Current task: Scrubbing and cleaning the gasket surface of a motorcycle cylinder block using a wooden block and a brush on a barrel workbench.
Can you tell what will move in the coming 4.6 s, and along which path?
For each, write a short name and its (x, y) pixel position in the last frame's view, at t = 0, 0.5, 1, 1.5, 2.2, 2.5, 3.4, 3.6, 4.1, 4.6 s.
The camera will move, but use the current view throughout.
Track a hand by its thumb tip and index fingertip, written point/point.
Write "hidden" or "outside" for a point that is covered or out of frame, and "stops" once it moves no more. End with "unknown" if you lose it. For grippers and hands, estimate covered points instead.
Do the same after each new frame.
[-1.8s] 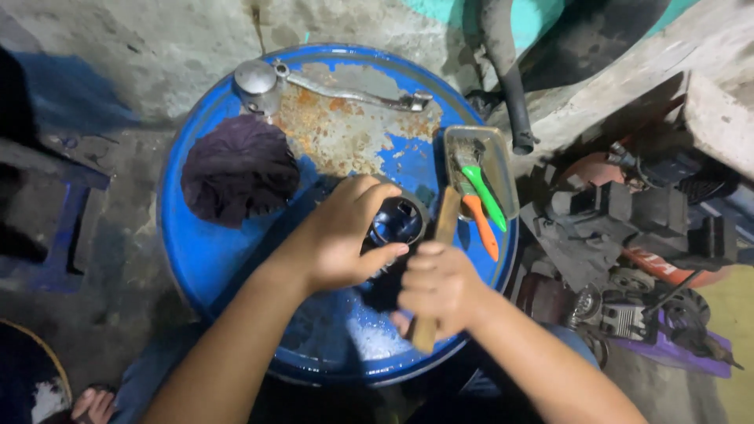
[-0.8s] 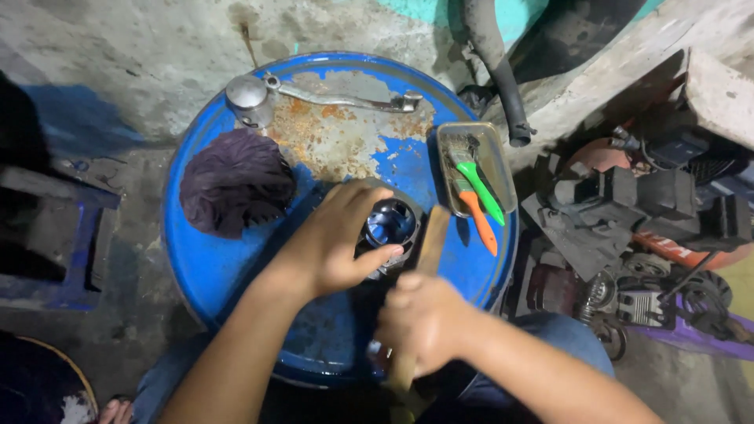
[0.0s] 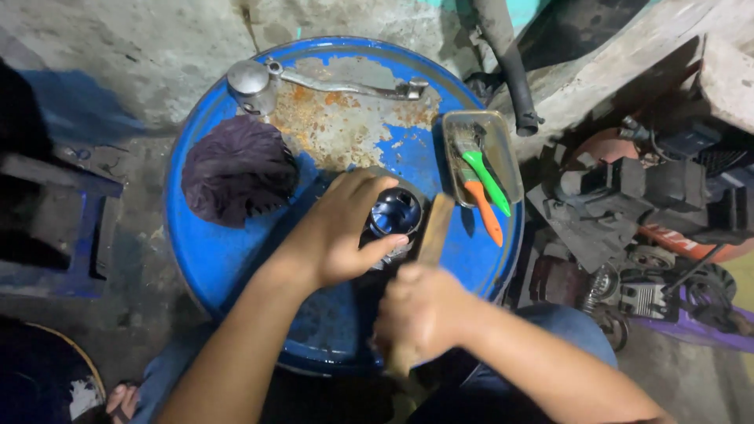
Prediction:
wooden-handled wire brush: (428, 259) (435, 237) (426, 254) (419, 263) (421, 264) (435, 238) (416, 244) (411, 262) (422, 239) (416, 262)
right hand: (373, 347)/(394, 335) (382, 310)/(402, 300) (379, 345)/(390, 329) (366, 354)/(398, 345) (377, 359)/(398, 339) (395, 326)/(408, 312) (361, 333)/(382, 328) (352, 372)/(372, 359) (375, 326)/(389, 319) (362, 372)/(383, 362)

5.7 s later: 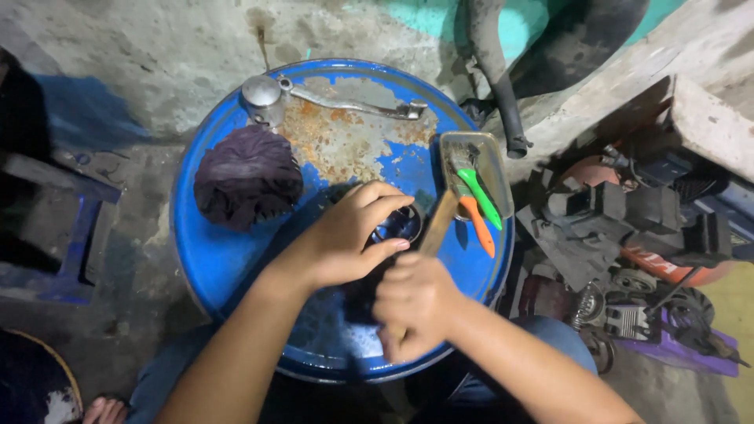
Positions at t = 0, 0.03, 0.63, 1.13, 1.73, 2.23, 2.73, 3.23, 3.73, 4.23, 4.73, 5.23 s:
wooden-handled wire brush: (429, 247) (425, 255) (419, 261) (424, 259) (421, 266) (422, 260) (408, 269) (410, 257) (416, 248) (404, 281) (420, 252) (423, 256)
left hand: (402, 245)/(411, 202) (402, 246)/(410, 202) (404, 247)/(413, 203) (412, 247)/(422, 208) (406, 250)/(416, 200) (400, 256)/(417, 208) (412, 232)/(400, 181) (403, 242)/(399, 191) (407, 246)/(398, 202) (409, 244)/(397, 197) (411, 245)/(397, 201) (416, 241)/(398, 196)
right hand: (378, 335)/(392, 325) (376, 342)/(388, 332) (362, 351)/(378, 342) (352, 331)/(367, 328) (343, 357)/(367, 344) (356, 342)/(366, 337) (355, 382)/(375, 365) (361, 371)/(375, 352) (360, 345)/(380, 335) (341, 396)/(362, 383) (372, 351)/(368, 340) (368, 348)/(386, 336)

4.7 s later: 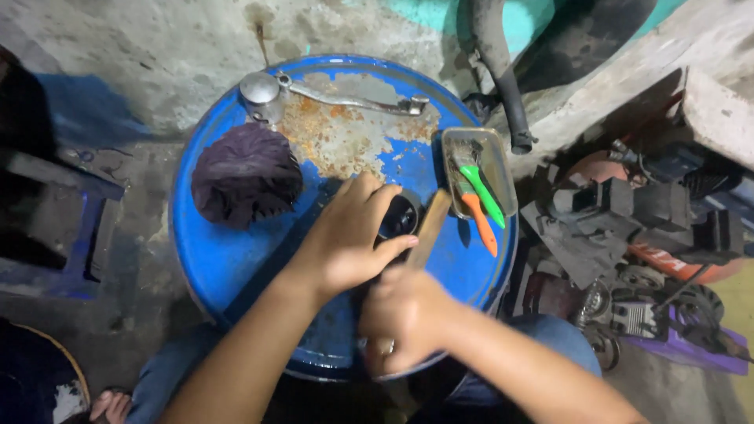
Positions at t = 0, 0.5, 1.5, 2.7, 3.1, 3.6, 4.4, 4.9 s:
wooden-handled wire brush: (421, 250) (424, 254) (434, 243) (435, 239) (437, 239) (423, 269) (469, 229) (478, 243)
right hand: (371, 350)/(367, 338) (367, 347)/(386, 335) (388, 327)/(408, 320) (387, 319)/(406, 315) (388, 323)/(406, 317) (379, 384)/(397, 365) (523, 333)/(491, 306) (506, 351)/(493, 333)

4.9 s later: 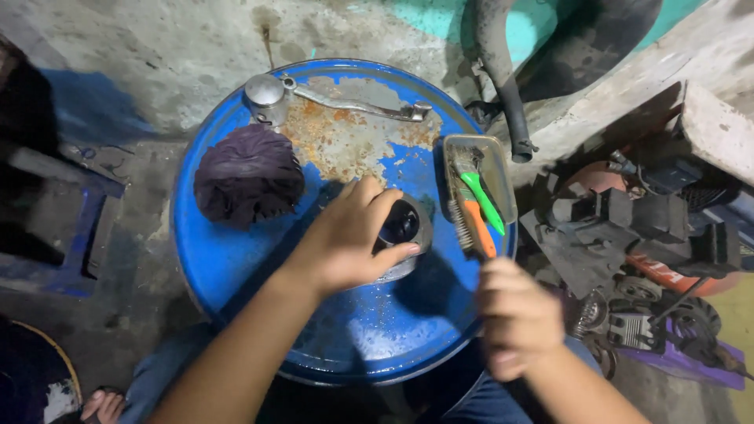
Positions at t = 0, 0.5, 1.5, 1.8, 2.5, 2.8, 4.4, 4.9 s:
wooden-handled wire brush: (477, 250) (432, 281) (412, 289) (424, 251) (414, 289) (424, 255) (418, 310) (422, 299)
right hand: (504, 359)/(490, 340) (389, 408)/(403, 384) (356, 409)/(367, 392) (372, 337)/(388, 332) (361, 413)/(379, 390) (372, 349)/(390, 345) (382, 384)/(398, 391) (370, 390)/(396, 397)

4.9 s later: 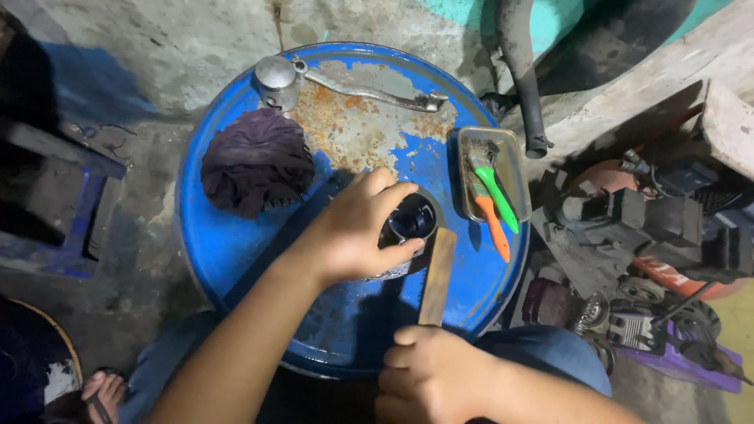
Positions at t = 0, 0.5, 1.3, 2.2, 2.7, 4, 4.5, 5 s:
wooden-handled wire brush: (434, 297) (432, 309) (440, 289) (462, 257) (446, 256) (535, 225) (525, 219) (524, 216)
right hand: (377, 387)/(404, 394) (376, 415)/(396, 410) (378, 415)/(398, 399) (395, 333)/(416, 334) (390, 345)/(407, 347) (452, 268)/(440, 251) (443, 264)/(443, 250) (442, 262)/(448, 253)

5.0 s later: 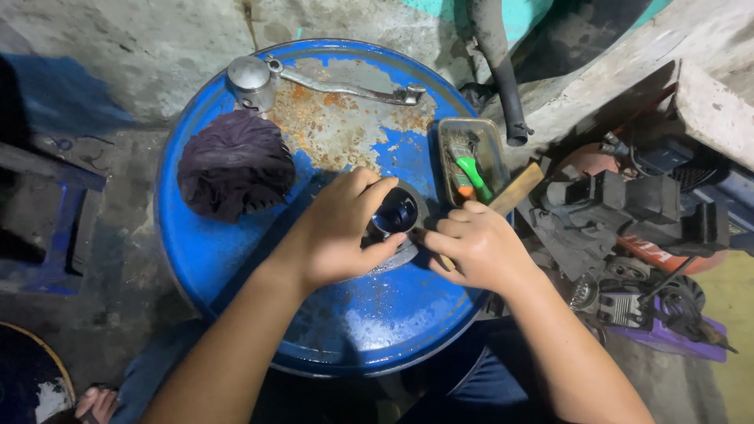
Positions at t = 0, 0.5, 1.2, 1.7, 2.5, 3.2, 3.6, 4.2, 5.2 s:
wooden-handled wire brush: (503, 204) (496, 211) (503, 205) (503, 212) (502, 210) (528, 215) (505, 219) (501, 228) (419, 248)
right hand: (425, 255)/(431, 245) (426, 250)/(427, 244) (421, 254)/(433, 246) (427, 244)/(426, 240) (417, 248)/(432, 245) (433, 254)/(451, 249) (427, 241)/(428, 237) (418, 238)/(424, 233) (338, 350)/(364, 340)

